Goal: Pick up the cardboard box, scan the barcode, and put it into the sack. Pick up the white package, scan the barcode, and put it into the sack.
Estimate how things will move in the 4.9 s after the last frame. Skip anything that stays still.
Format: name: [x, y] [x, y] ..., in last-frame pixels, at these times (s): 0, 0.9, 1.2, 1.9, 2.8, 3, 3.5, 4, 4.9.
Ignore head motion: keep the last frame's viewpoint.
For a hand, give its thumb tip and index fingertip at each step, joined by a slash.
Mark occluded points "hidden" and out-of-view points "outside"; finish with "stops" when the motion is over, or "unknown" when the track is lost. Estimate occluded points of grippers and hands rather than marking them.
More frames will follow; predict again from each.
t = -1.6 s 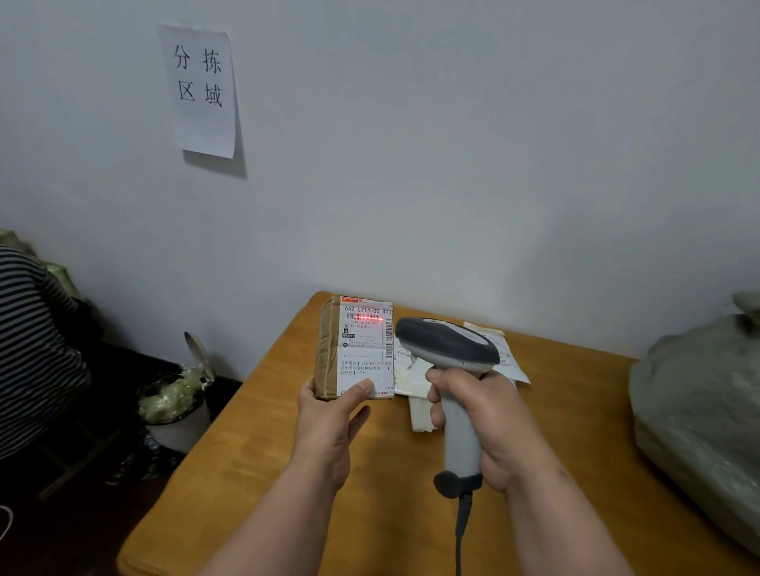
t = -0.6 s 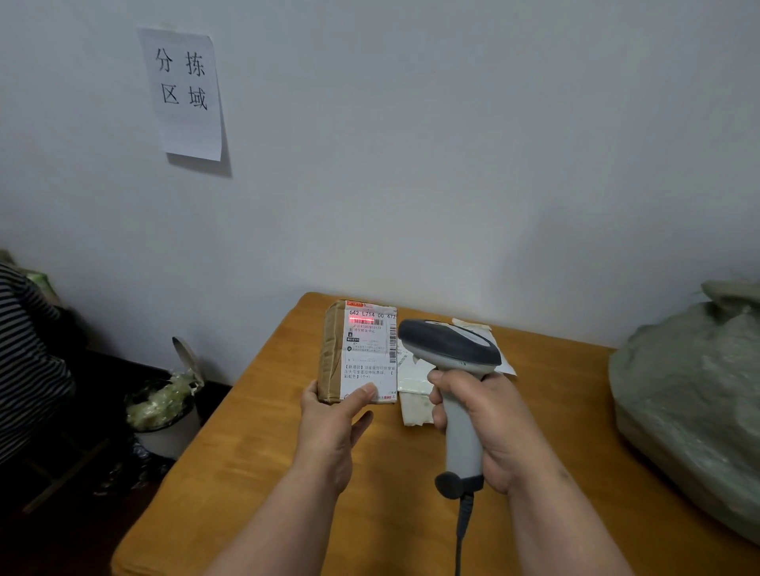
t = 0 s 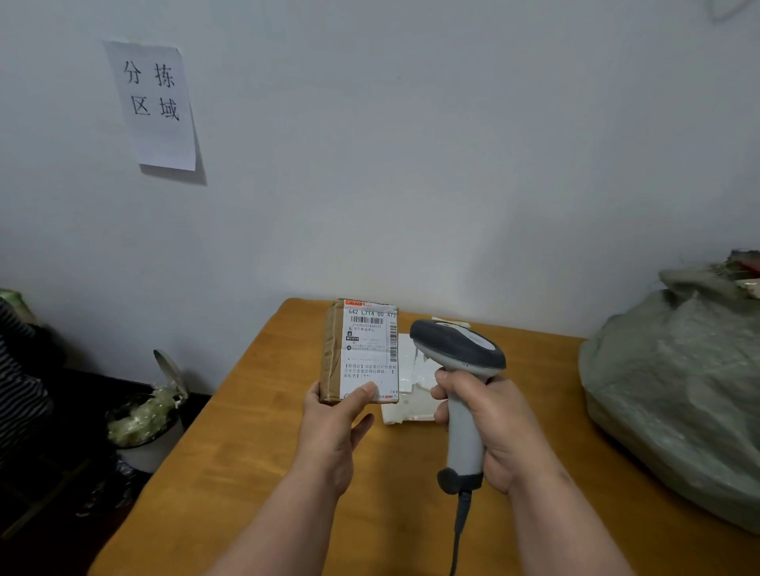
gray handheld barcode scanner: [462, 387] outside outside outside outside outside [723, 454] [564, 409] [497, 349]
small cardboard box with label: [360, 352] outside outside outside outside outside hidden hidden hidden
left hand: [375, 389]/[336, 372] outside outside outside outside outside [575, 445]/[549, 417] [445, 432]/[436, 417] [457, 339]/[442, 336]
right hand: [431, 377]/[432, 377] outside outside outside outside outside [679, 430]/[674, 442] [531, 391]/[536, 397] [481, 339]/[486, 341]

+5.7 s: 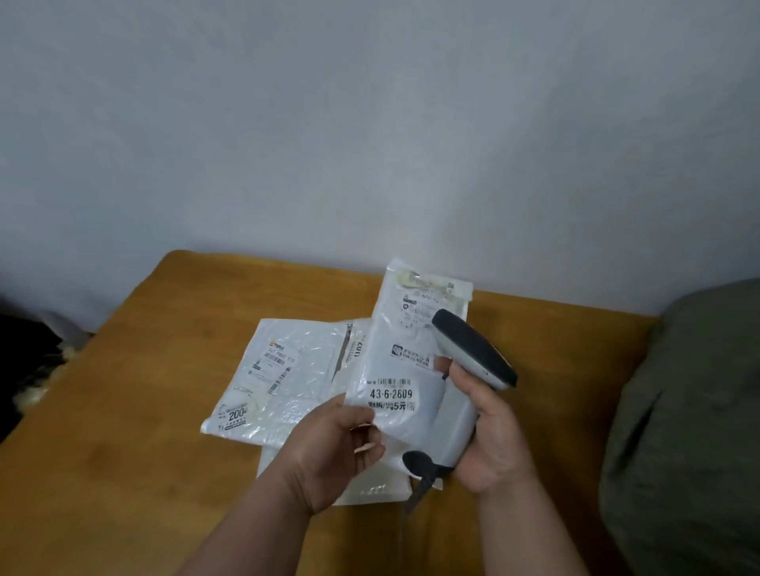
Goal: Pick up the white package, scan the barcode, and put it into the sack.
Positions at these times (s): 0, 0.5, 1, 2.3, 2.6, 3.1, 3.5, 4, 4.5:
gray handheld barcode scanner: [461, 387] [401, 508] outside hidden hidden hidden hidden hidden hidden
small white package labeled 43-6-2609: [407, 350] [312, 436] outside outside outside hidden hidden hidden hidden
left hand: [379, 426]/[383, 408] [257, 456]/[263, 427] outside outside unknown
right hand: [442, 371]/[425, 367] [345, 540]/[349, 481] outside unknown

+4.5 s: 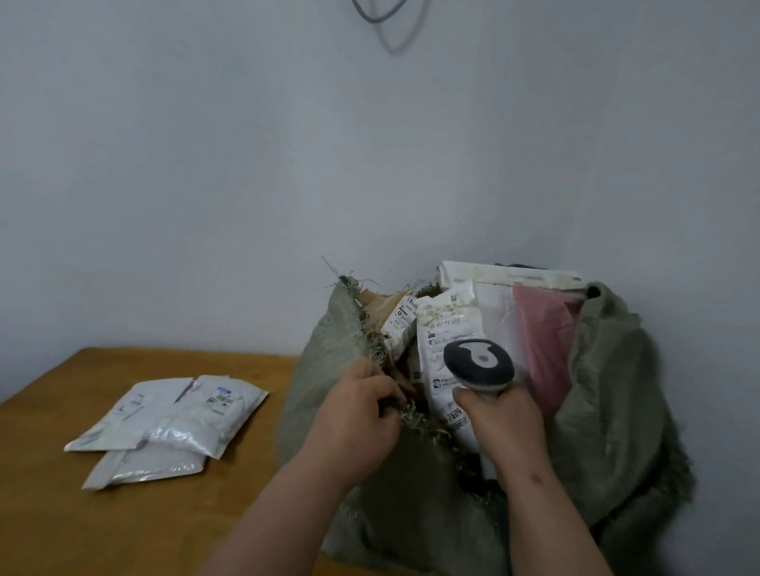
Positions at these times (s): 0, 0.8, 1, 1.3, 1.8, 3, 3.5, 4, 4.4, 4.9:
gray handheld barcode scanner: [480, 378] [173, 472] [107, 494] [130, 466] [220, 433] [68, 386] outside outside outside [0, 455]
white package with blue logo: [210, 416] [210, 416] [210, 416] [210, 416] [202, 414] [91, 375] [33, 371] [12, 369] [13, 373] [48, 379]
left hand: [385, 408]/[405, 407] [65, 469]/[67, 434] outside/[5, 468] [10, 484]/[27, 459] [146, 421]/[144, 409] [37, 402]/[33, 383] outside outside outside outside
right hand: [456, 392]/[466, 391] [135, 479]/[146, 478] [66, 497]/[81, 497] [98, 469]/[114, 467] [198, 432]/[210, 431] [42, 396]/[53, 373] outside outside outside outside

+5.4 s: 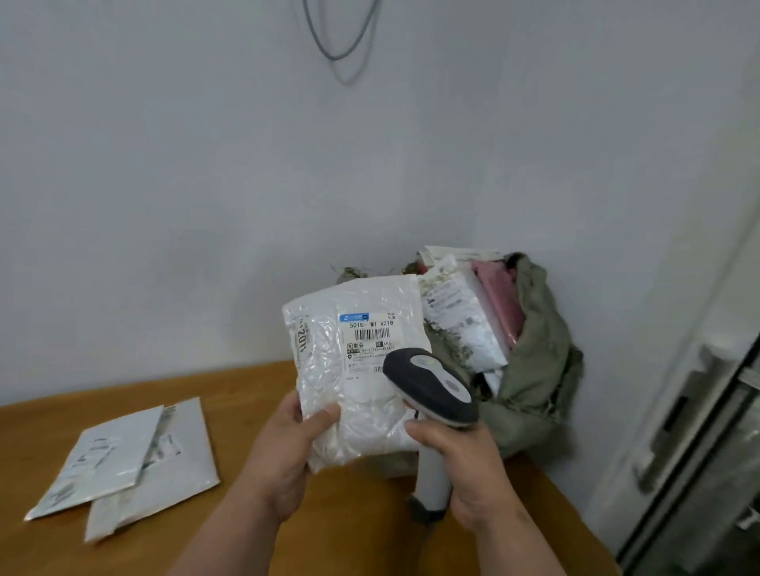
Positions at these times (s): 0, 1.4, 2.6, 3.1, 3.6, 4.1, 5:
gray handheld barcode scanner: [432, 418] [495, 310] [181, 462] [157, 455] [135, 464] [126, 438] [98, 437]
white package with blue logo: [360, 368] [425, 322] hidden hidden hidden hidden hidden
white package with orange logo: [97, 460] [97, 460] [97, 460] [106, 453] [109, 468] [70, 446] [49, 419]
left hand: [339, 407]/[330, 380] [410, 340]/[431, 325] [59, 518]/[63, 503] [54, 489]/[35, 488] [69, 479]/[65, 486] [31, 476]/[25, 470] [16, 459]/[9, 454]
right hand: [397, 430]/[406, 398] [484, 324]/[486, 303] [148, 466]/[162, 464] [130, 457]/[141, 453] [111, 465]/[126, 455] [101, 448]/[113, 435] [59, 449]/[61, 438]

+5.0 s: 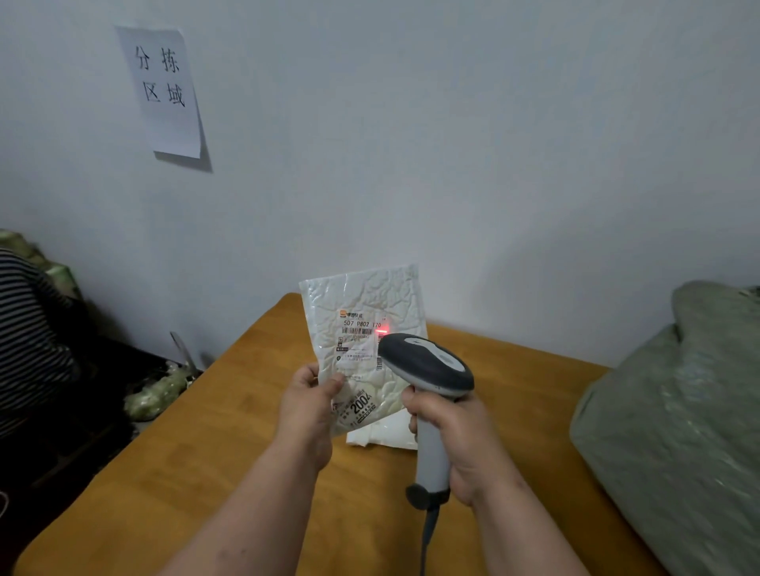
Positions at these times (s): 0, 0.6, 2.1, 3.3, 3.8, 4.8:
gray handheld barcode scanner: [429, 404] [453, 443] outside [650, 527] [451, 432] [424, 424]
white package with orange logo: [365, 344] [376, 365] outside outside hidden hidden
large white package labeled 47-4-2402: [387, 432] [387, 432] [387, 432] [387, 432] [387, 432] [382, 375]
left hand: [342, 373]/[339, 365] [349, 394]/[347, 384] outside [454, 444]/[462, 409] [343, 413]/[341, 397] [355, 401]/[351, 398]
right hand: [399, 401]/[397, 387] [412, 438]/[420, 425] outside [592, 513]/[616, 510] [425, 432]/[432, 427] [403, 419]/[411, 415]

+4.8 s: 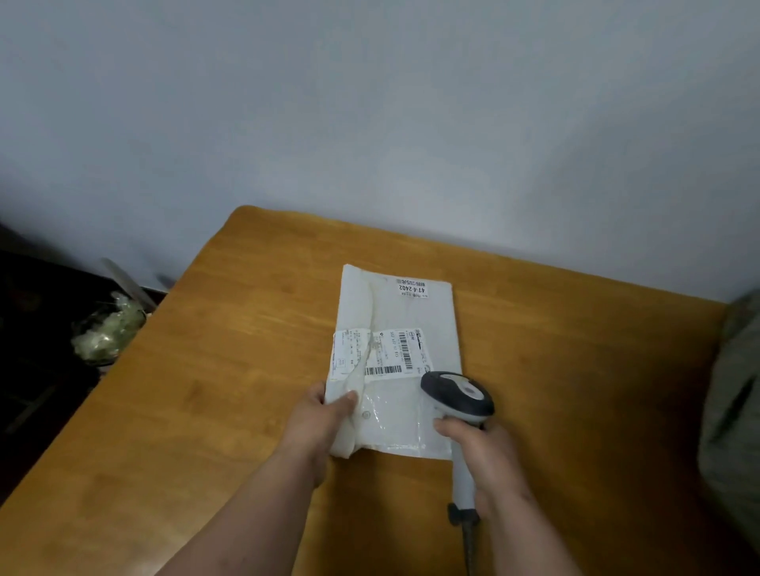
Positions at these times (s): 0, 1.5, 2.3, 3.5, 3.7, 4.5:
gray handheld barcode scanner: [461, 430] outside hidden hidden hidden hidden
large white package labeled 47-4-2402: [394, 361] [356, 355] [418, 404] [396, 489] [391, 485] [746, 511]
left hand: [354, 392]/[348, 388] [370, 507]/[348, 454] outside/[446, 557] outside outside outside
right hand: [429, 423]/[440, 413] outside unknown

